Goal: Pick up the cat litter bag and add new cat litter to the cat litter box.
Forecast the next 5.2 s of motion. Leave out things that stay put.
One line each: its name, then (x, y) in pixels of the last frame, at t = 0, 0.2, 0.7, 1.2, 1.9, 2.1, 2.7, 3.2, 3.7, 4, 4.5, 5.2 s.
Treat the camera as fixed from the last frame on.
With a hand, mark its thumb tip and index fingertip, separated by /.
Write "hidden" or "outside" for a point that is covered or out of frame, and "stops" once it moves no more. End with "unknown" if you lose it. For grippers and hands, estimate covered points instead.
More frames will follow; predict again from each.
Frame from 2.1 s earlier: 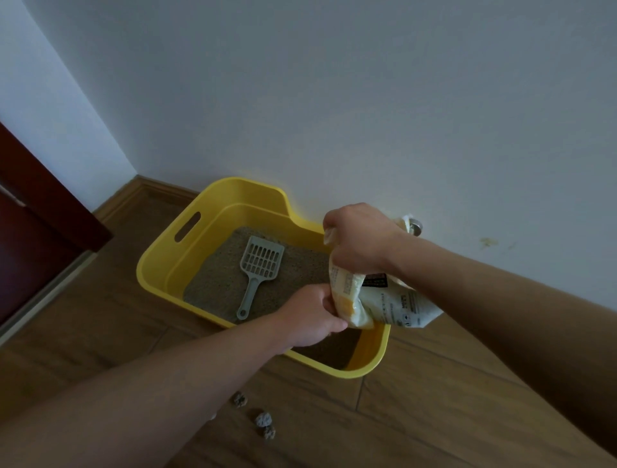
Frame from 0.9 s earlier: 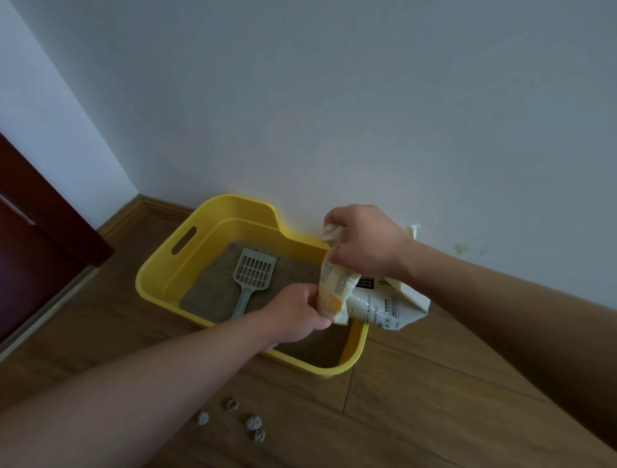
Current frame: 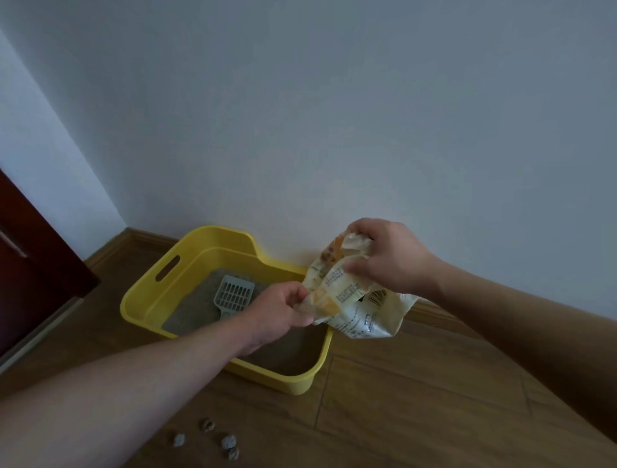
pale yellow cat litter bag: (359, 292) (368, 291) (400, 290) (422, 293) (409, 321) (403, 326) (406, 337) stops
left hand: (311, 323)/(312, 309) (322, 318)/(325, 306) (359, 297)/(358, 282) (399, 296)/(399, 295) (392, 326)/(391, 316) (389, 331)/(384, 317) (391, 337)/(385, 315) (395, 330)/(387, 311) (399, 328)/(391, 301) (401, 317)/(390, 289) (393, 295)/(382, 270) (384, 288)/(371, 264)
right hand: (345, 261)/(344, 242) (360, 261)/(360, 240) (418, 275)/(420, 250) (462, 306)/(464, 274) (441, 335)/(445, 309) (436, 340)/(441, 318) (434, 348)/(434, 315) (435, 340)/(438, 305) (436, 336)/(441, 301) (436, 328)/(439, 296) (419, 305)/(423, 280) (478, 325)/(465, 308)

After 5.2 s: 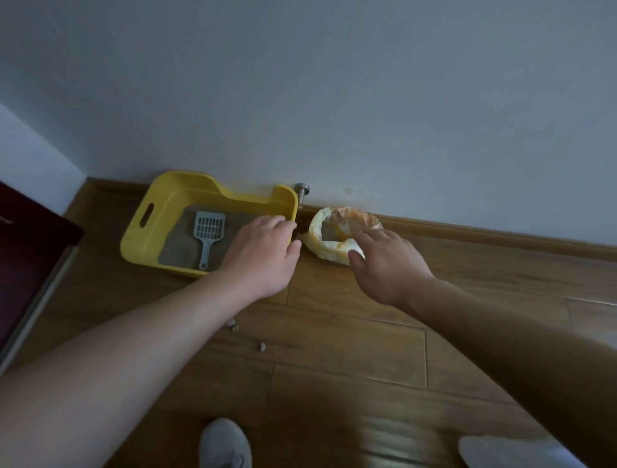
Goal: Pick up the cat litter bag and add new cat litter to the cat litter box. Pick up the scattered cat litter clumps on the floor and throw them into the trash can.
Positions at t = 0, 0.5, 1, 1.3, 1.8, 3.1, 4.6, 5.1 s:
small gray litter clumps: (221, 320) (221, 320) (221, 320) (221, 320) (221, 320) (197, 331) (191, 325) (191, 323)
small gray litter clumps: (233, 325) (233, 325) (233, 325) (233, 325) hidden (242, 328) (224, 314) (218, 313)
left hand: (299, 236)/(295, 216) (233, 311)/(231, 297) (228, 315)/(228, 302) (228, 328)/(231, 312) (233, 332)/(236, 318) (205, 330)/(205, 325) (201, 323)/(199, 316) (202, 320)/(199, 312)
right hand: (352, 248)/(354, 235) (272, 310)/(281, 298) (247, 315)/(254, 308) (253, 334)/(257, 323) (251, 349)/(254, 336) (233, 337)/(232, 329) (216, 321)/(217, 308) (206, 324)/(211, 311)

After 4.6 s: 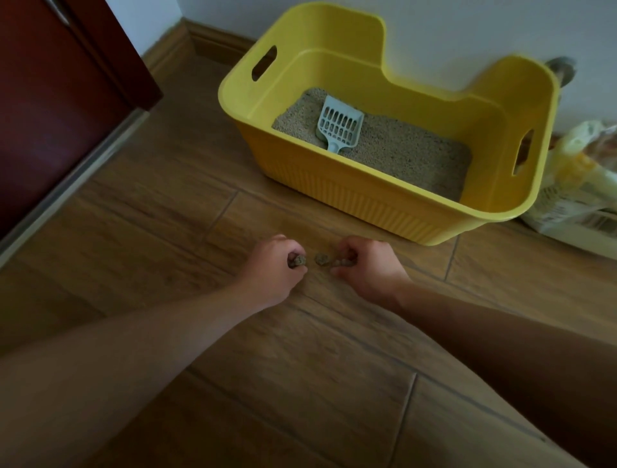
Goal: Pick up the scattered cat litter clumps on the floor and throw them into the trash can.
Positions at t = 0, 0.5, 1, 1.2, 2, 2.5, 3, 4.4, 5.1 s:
small gray litter clumps: (298, 261) (297, 257) (294, 259) (296, 261) (347, 274) (578, 265) hidden hidden hidden
small gray litter clumps: (338, 262) (325, 257) (321, 261) (326, 262) (402, 284) outside hidden hidden hidden
left hand: (307, 263)/(304, 251) (307, 260)/(303, 247) (303, 263)/(299, 250) (305, 265)/(302, 252) (362, 284)/(360, 260) outside/(598, 237) unknown
right hand: (333, 268)/(336, 249) (314, 267)/(321, 250) (314, 268)/(315, 256) (317, 268)/(314, 255) (383, 291)/(380, 267) outside unknown

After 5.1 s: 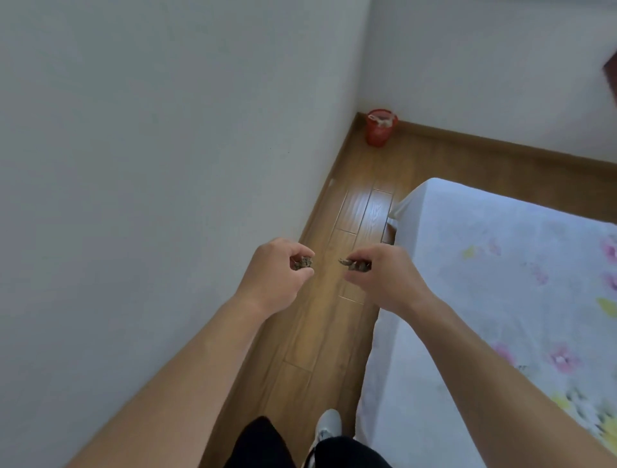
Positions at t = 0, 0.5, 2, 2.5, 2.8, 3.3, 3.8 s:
small gray litter clumps: (302, 262) (349, 145) (423, 14) (413, 15) (403, 37) (389, 88) hidden
small gray litter clumps: (357, 264) (395, 153) (449, 17) (435, 17) (422, 36) (400, 89) hidden
left hand: (311, 268)/(313, 254) (356, 149)/(359, 140) (427, 15)/(428, 12) (416, 16)/(416, 14) (406, 37)/(406, 35) (391, 89)/(391, 88) (390, 112)/(386, 108)
right hand: (346, 270)/(343, 265) (386, 156)/(385, 157) (444, 16)/(443, 17) (431, 16)/(430, 18) (418, 35)/(417, 37) (397, 89)/(394, 90) (392, 108)/(389, 109)

